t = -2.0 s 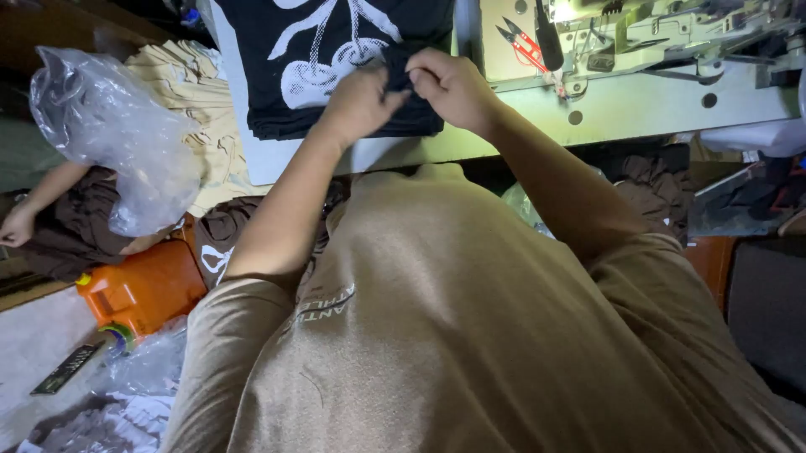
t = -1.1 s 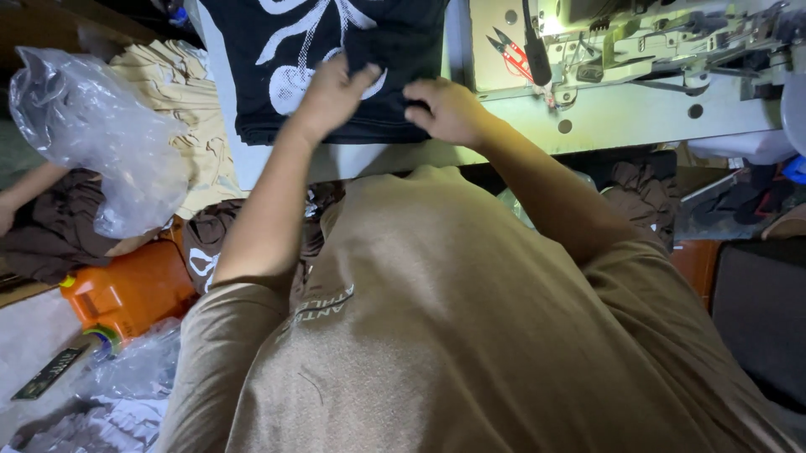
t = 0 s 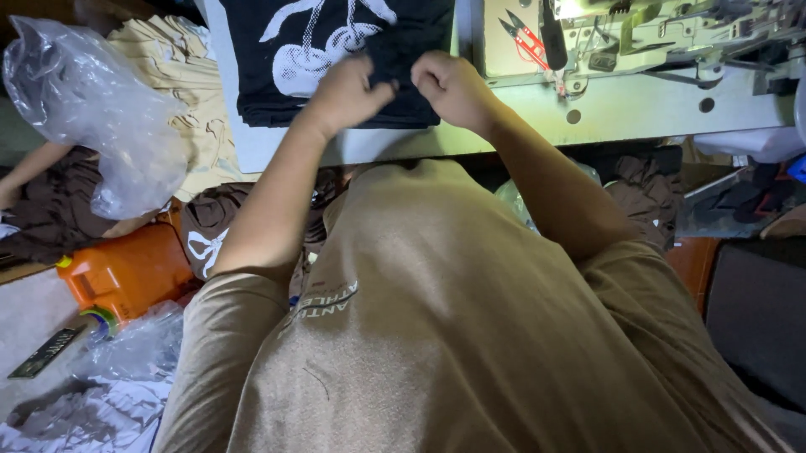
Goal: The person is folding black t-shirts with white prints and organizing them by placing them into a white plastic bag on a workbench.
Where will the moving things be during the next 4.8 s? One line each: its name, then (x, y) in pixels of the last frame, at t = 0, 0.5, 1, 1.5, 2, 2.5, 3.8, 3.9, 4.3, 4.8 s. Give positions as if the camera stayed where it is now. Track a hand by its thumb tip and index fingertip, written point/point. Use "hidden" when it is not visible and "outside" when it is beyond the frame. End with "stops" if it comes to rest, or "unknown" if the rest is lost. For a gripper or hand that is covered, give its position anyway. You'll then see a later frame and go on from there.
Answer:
bunch of black t-shirts with white cherry bow print: (334, 38) (326, 38) (317, 6) outside outside outside (606, 272) (605, 248) (562, 224) (578, 214)
left hand: (395, 85)/(389, 75) (368, 56)/(365, 60) (343, 51)/(350, 23) (378, 105)/(378, 105) outside outside (539, 231)/(545, 230) (547, 210)/(554, 205) (527, 184)/(508, 177) (611, 279)/(597, 262)
right hand: (423, 77)/(419, 87) (408, 102)/(410, 109) (425, 11)/(395, 53) outside (390, 6)/(383, 2) outside (618, 359)/(601, 347) (608, 336)/(598, 328) (583, 283)/(575, 282) (554, 265)/(557, 255)

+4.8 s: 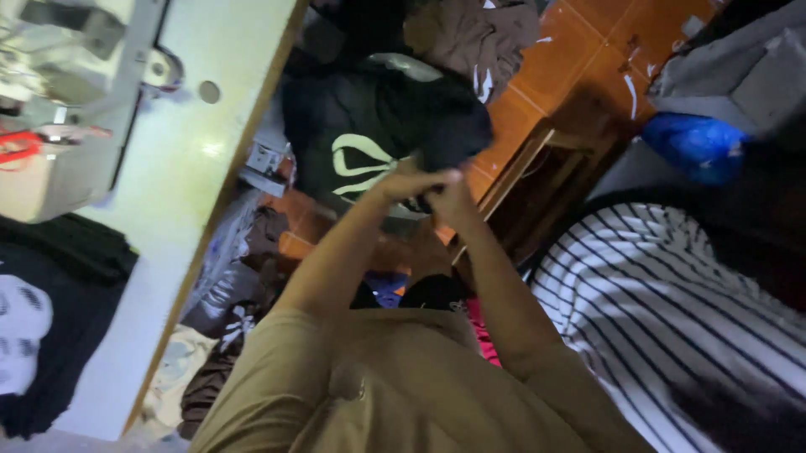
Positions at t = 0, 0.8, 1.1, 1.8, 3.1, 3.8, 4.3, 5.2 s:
bunch of black t-shirts with white cherry bow print: (380, 136) (362, 131) (368, 124) (371, 126) (416, 132) (381, 142) (370, 137) (383, 134)
white plastic bag: (403, 69) (422, 115) (426, 112) (420, 118) (404, 126) (373, 139) (374, 143) (387, 144)
left hand: (463, 174)/(449, 155) (420, 171)/(416, 175) (452, 150)/(432, 142) (337, 156)/(337, 145) (403, 193)/(403, 192) (323, 139)/(324, 135) (432, 172)/(444, 131) (328, 145)/(326, 135)
right hand: (430, 192)/(423, 179) (430, 162)/(442, 149) (456, 158)/(469, 137) (340, 165)/(371, 118) (352, 146)/(361, 122) (427, 155)/(433, 140) (449, 147)/(456, 139) (435, 142)/(450, 125)

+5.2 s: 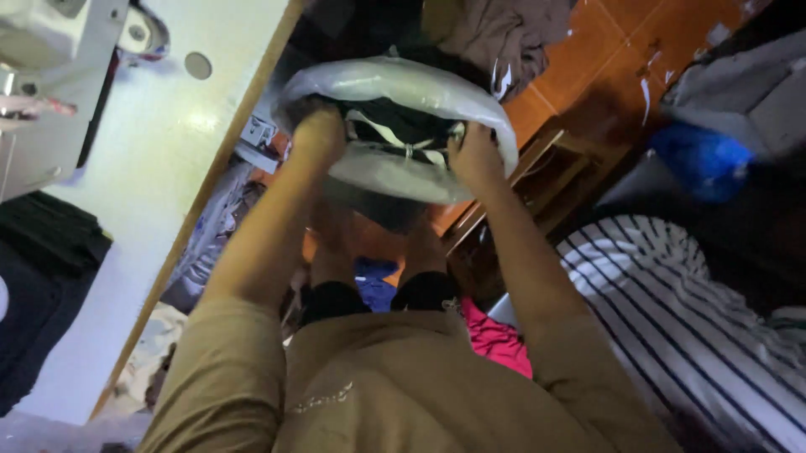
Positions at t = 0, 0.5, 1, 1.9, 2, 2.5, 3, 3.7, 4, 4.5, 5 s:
bunch of black t-shirts with white cherry bow print: (397, 130) (396, 123) (405, 121) (375, 120) (378, 130) (240, 316) hidden hidden hidden hidden hidden
bunch of black t-shirts with white cherry bow print: (35, 296) (35, 296) (35, 296) (35, 296) (35, 296) (35, 296) (35, 296) outside outside outside outside
white plastic bag: (397, 136) (394, 127) (402, 122) (384, 127) (390, 134) (252, 217) stops
left hand: (333, 130)/(330, 119) (387, 110)/(373, 99) (324, 118)/(324, 114) (455, 163)/(472, 113) (470, 180)/(477, 126) (62, 387)/(51, 366) (13, 347)/(1, 314) outside outside outside outside
right hand: (449, 140)/(467, 123) (433, 131)/(448, 107) (332, 132)/(332, 101) (467, 159)/(486, 139) (479, 165)/(501, 140) (120, 346)/(89, 346) (28, 315)/outside outside (16, 318)/(12, 310) outside outside

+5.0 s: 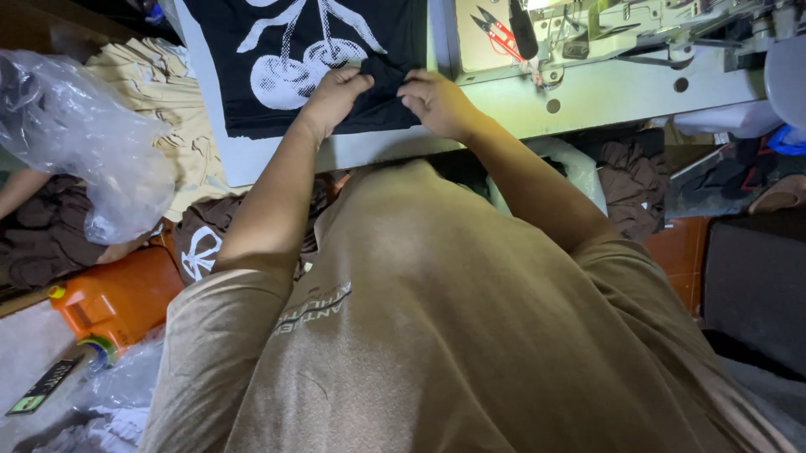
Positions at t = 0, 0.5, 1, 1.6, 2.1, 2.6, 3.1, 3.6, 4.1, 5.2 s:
bunch of black t-shirts with white cherry bow print: (312, 50) (313, 54) (312, 49) (311, 50) (313, 54) (312, 54) (313, 52) (313, 52) (313, 57) (307, 32)
left hand: (373, 78)/(379, 76) (361, 64)/(368, 67) (373, 78)/(377, 68) (377, 75)/(382, 78) (391, 92)/(389, 91) (398, 102)/(392, 90) (371, 67)/(376, 61) (381, 81)/(383, 81) (391, 85)/(387, 65) (357, 69)/(354, 45)
right hand: (405, 99)/(398, 93) (401, 120)/(389, 111) (411, 92)/(390, 83) (411, 94)/(387, 81) (401, 85)/(390, 81) (402, 85)/(399, 86) (403, 107)/(395, 102) (407, 86)/(396, 81) (407, 87)/(408, 94) (380, 83)/(360, 2)

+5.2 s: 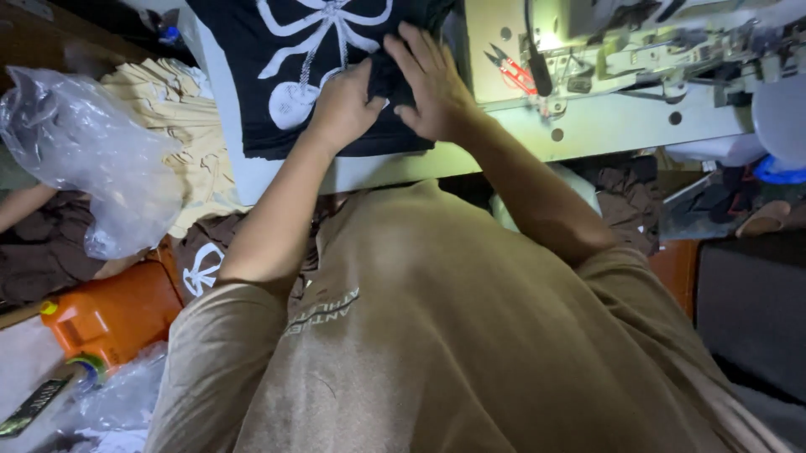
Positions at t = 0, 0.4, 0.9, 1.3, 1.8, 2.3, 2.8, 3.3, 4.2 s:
bunch of black t-shirts with white cherry bow print: (325, 60) (279, 36) (259, 30) (285, 26) (296, 7) (307, 28) (237, 22) outside (336, 122)
left hand: (379, 99)/(378, 78) (310, 112)/(282, 59) (315, 43)/(313, 27) (346, 109)/(346, 92) (304, 67)/(298, 46) (249, 21)/(257, 26) (77, 53)/(94, 47) (122, 26)/(119, 7) (218, 96)/(207, 104)
right hand: (401, 113)/(388, 40) (343, 42)/(337, 21) (331, 41)/(317, 6) outside outside outside/(365, 22) (398, 49)/(398, 27) (410, 28)/(419, 13) (461, 139)/(462, 141)

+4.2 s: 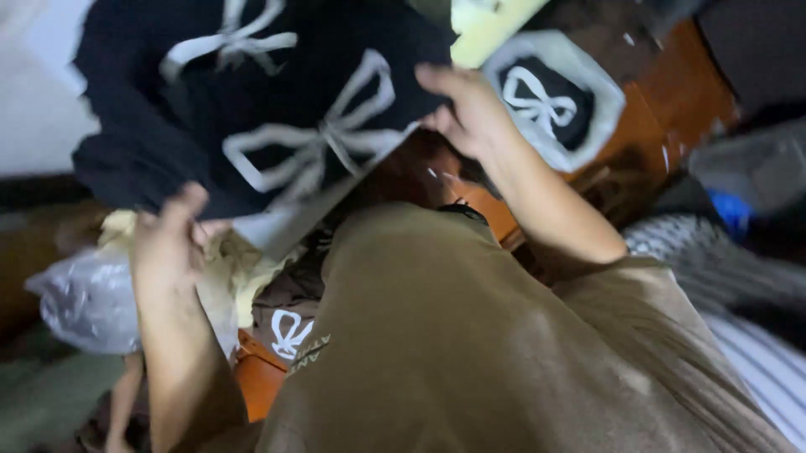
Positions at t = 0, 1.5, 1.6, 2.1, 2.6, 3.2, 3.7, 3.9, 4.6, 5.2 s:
bunch of black t-shirts with white cherry bow print: (302, 138) (571, 87) (566, 83) (550, 90) (539, 89) (559, 78) (563, 85) (575, 78) (589, 75) (557, 101)
white plastic bag: (552, 101) (552, 101) (552, 101) (552, 101) (577, 103) (595, 92) (583, 92) (576, 80) (592, 75) (587, 70)
left hand: (196, 187)/(192, 201) (625, 129)/(604, 101) (626, 103)/(605, 93) (610, 111)/(589, 99) (611, 113)/(594, 103) (609, 111)/(612, 103) (518, 91)/(517, 80) (546, 99)/(547, 87) (540, 41)/(538, 57) (544, 57)/(530, 50)
right hand: (415, 73)/(417, 75) (594, 127)/(601, 114) (579, 133)/(587, 115) (594, 132)/(604, 121) (610, 120)/(623, 112) (638, 110)/(644, 107) (557, 91)/(566, 82) (551, 61)/(562, 71) (578, 69)/(582, 77) (540, 117)/(551, 99)

